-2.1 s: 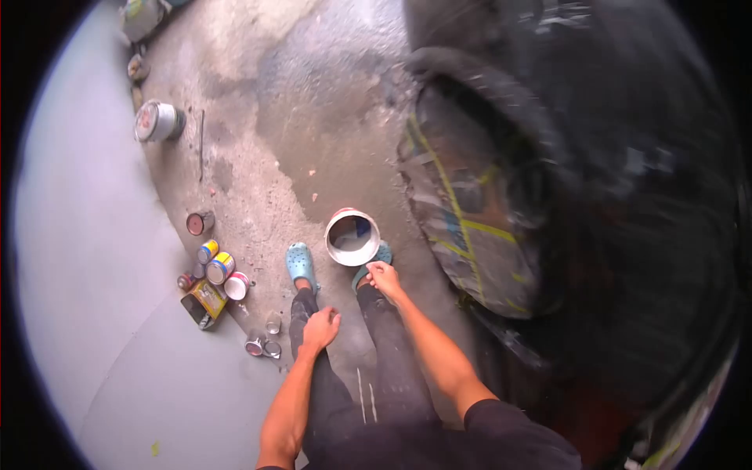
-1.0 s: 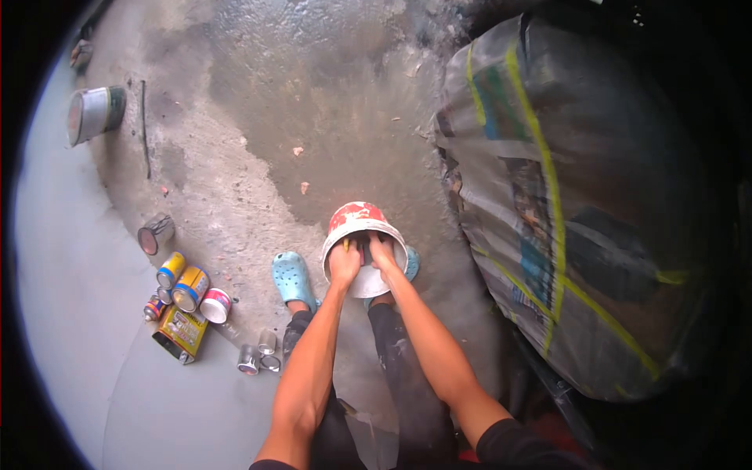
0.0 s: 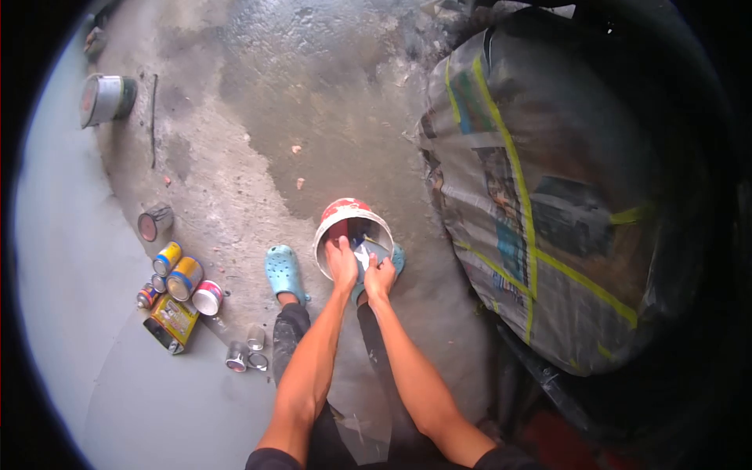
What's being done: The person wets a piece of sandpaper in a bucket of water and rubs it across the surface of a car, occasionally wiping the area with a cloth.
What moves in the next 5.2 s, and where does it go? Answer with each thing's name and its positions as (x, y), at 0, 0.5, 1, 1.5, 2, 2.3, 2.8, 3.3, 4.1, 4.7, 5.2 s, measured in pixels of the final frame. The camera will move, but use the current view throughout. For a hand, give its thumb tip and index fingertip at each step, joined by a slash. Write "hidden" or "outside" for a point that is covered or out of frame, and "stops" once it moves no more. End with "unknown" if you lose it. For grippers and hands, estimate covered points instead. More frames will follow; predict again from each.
pink sanding block wrapped in sandpaper: (341, 234) (357, 240) (355, 244) (357, 235) (349, 233) (347, 236) (356, 250) (345, 253) (339, 264) hidden hidden
blue cloth: (358, 237) hidden hidden hidden hidden hidden hidden hidden (351, 288) hidden hidden
left hand: (344, 235)/(335, 237) (367, 241)/(349, 219) (355, 251)/(351, 228) (349, 238)/(343, 224) (343, 236)/(347, 233) (342, 239)/(349, 235) (350, 232)/(357, 238) (338, 229)/(349, 237) (349, 260)/(352, 271) unknown
right hand: (370, 253)/(370, 264) (371, 242)/(368, 250) (358, 247)/(349, 251) (365, 239)/(363, 237) (352, 249)/(353, 231) (348, 255)/(350, 234) (349, 248)/(368, 229) (353, 239)/(356, 226) (337, 290)/(347, 293) unknown

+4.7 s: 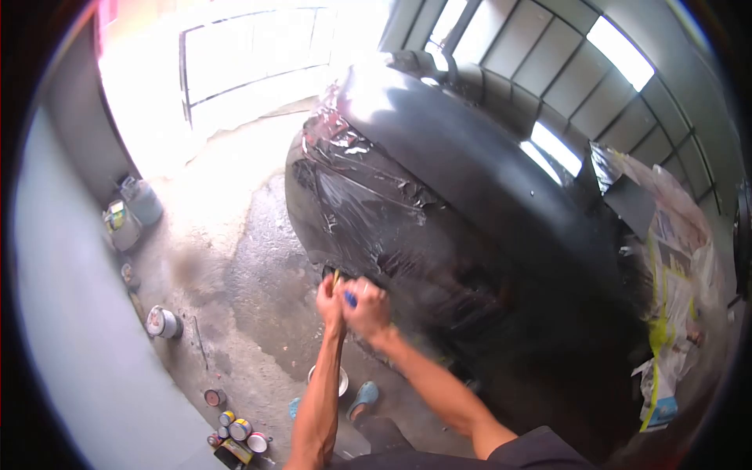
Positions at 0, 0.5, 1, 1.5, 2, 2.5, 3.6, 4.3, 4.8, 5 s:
pink sanding block wrapped in sandpaper: (333, 277) (363, 209) (335, 202) (363, 233) (365, 239) (337, 212) (374, 244) (371, 240) (384, 248) (340, 214)
blue cloth: (350, 298) (480, 252) (497, 272) (520, 294) (530, 299) stops
left hand: (338, 280)/(334, 276) (367, 208)/(353, 200) (343, 199)/(332, 195) (373, 232)/(355, 225) (372, 239)/(358, 234) (342, 215)/(332, 205) (377, 252)/(364, 236) (371, 251)/(361, 235) (385, 258)/(373, 243) (347, 222)/(334, 211)
right hand: (340, 292)/(344, 290) (471, 254)/(471, 244) (489, 277)/(485, 267) (514, 294)/(511, 287) (526, 296)/(523, 290) stops

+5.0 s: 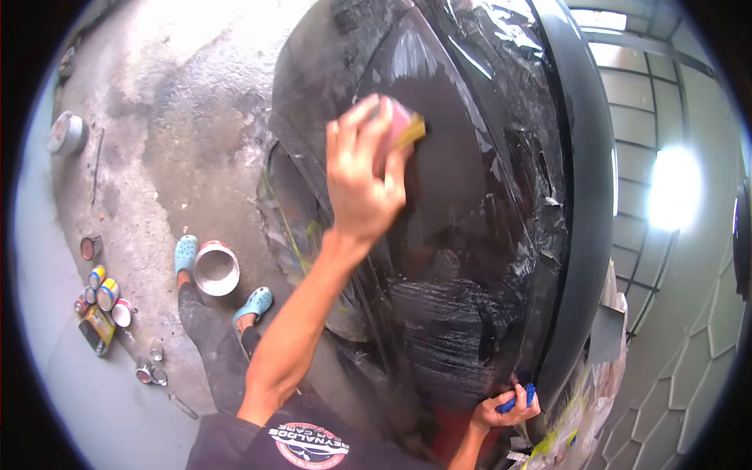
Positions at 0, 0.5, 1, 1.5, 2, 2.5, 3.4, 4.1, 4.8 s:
pink sanding block wrapped in sandpaper: (397, 127) (412, 249) (404, 278) (358, 202) (364, 232) (366, 235) (351, 214) (350, 222) (358, 222)
left hand: (394, 147)/(393, 114) (407, 257)/(407, 229) (405, 282)/(396, 260) (363, 201)/(348, 184) (375, 232)/(355, 212) (376, 232)/(357, 214) (360, 214)/(344, 200) (354, 219)/(341, 205) (364, 218)/(351, 197)

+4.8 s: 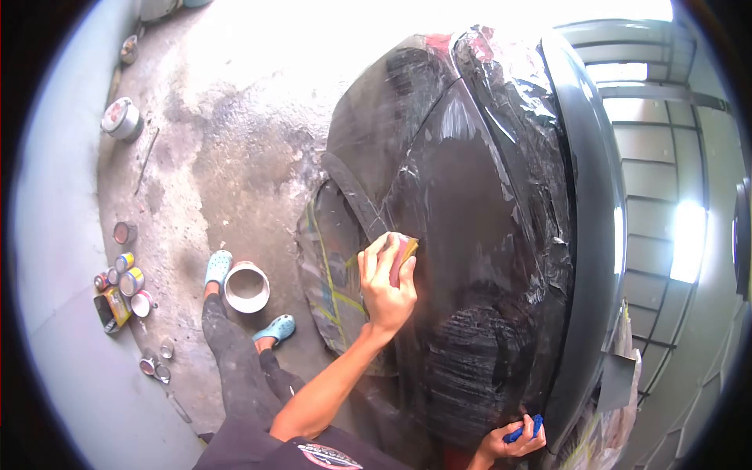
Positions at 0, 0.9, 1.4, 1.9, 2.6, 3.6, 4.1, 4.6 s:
pink sanding block wrapped in sandpaper: (402, 253) (407, 173) (412, 220) (416, 175) (414, 203) (429, 151) (441, 122) (447, 114)
left hand: (407, 250)/(398, 231) (409, 182)/(403, 159) (412, 234)/(410, 212) (414, 185)/(414, 167) (414, 215)/(411, 196) (424, 166)/(424, 144) (440, 133)/(442, 110) (442, 123)/(444, 103)

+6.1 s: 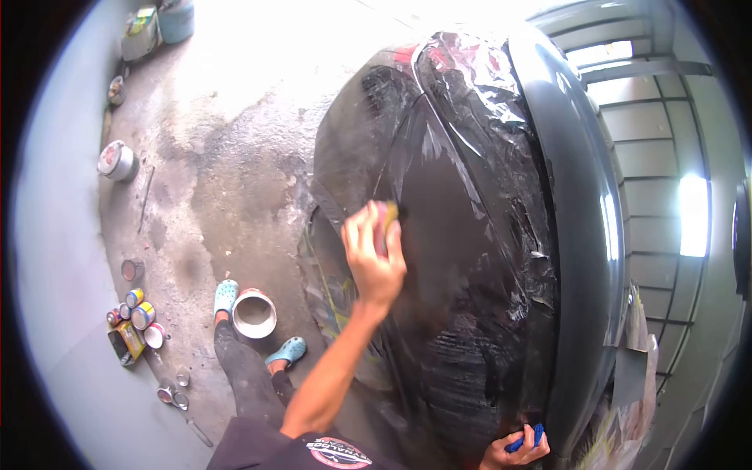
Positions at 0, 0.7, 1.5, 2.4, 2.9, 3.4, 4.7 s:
pink sanding block wrapped in sandpaper: (384, 221) (372, 215) (372, 258) (371, 241) (377, 262) (370, 236) (378, 227)
left hand: (390, 224)/(377, 205) (384, 216)/(362, 205) (384, 272)/(370, 254) (382, 254)/(371, 245) (390, 281)/(375, 262) (385, 249)/(372, 237) (392, 251)/(380, 233)

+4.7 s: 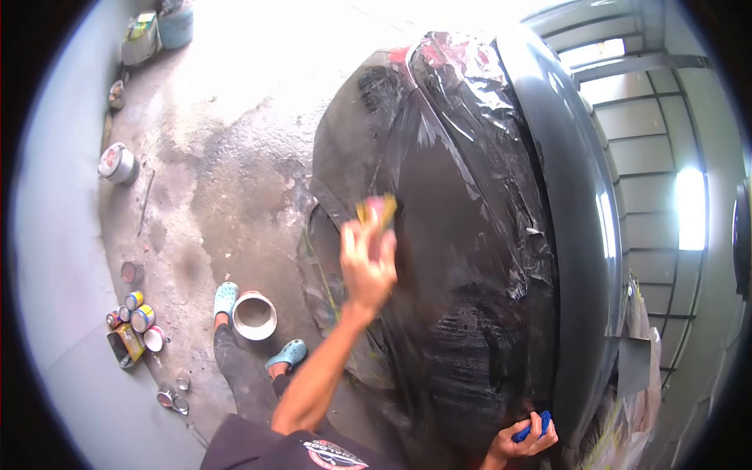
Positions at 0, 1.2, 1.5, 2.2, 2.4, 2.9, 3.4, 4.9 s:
pink sanding block wrapped in sandpaper: (377, 215) (388, 282) (373, 249) (370, 226) (383, 259) (368, 199) (376, 208) (382, 189)
left hand: (391, 238)/(378, 221) (402, 298)/(391, 288) (387, 263)/(375, 252) (383, 243)/(370, 231) (400, 274)/(384, 260) (383, 213)/(371, 200) (386, 232)/(376, 216) (389, 212)/(380, 194)

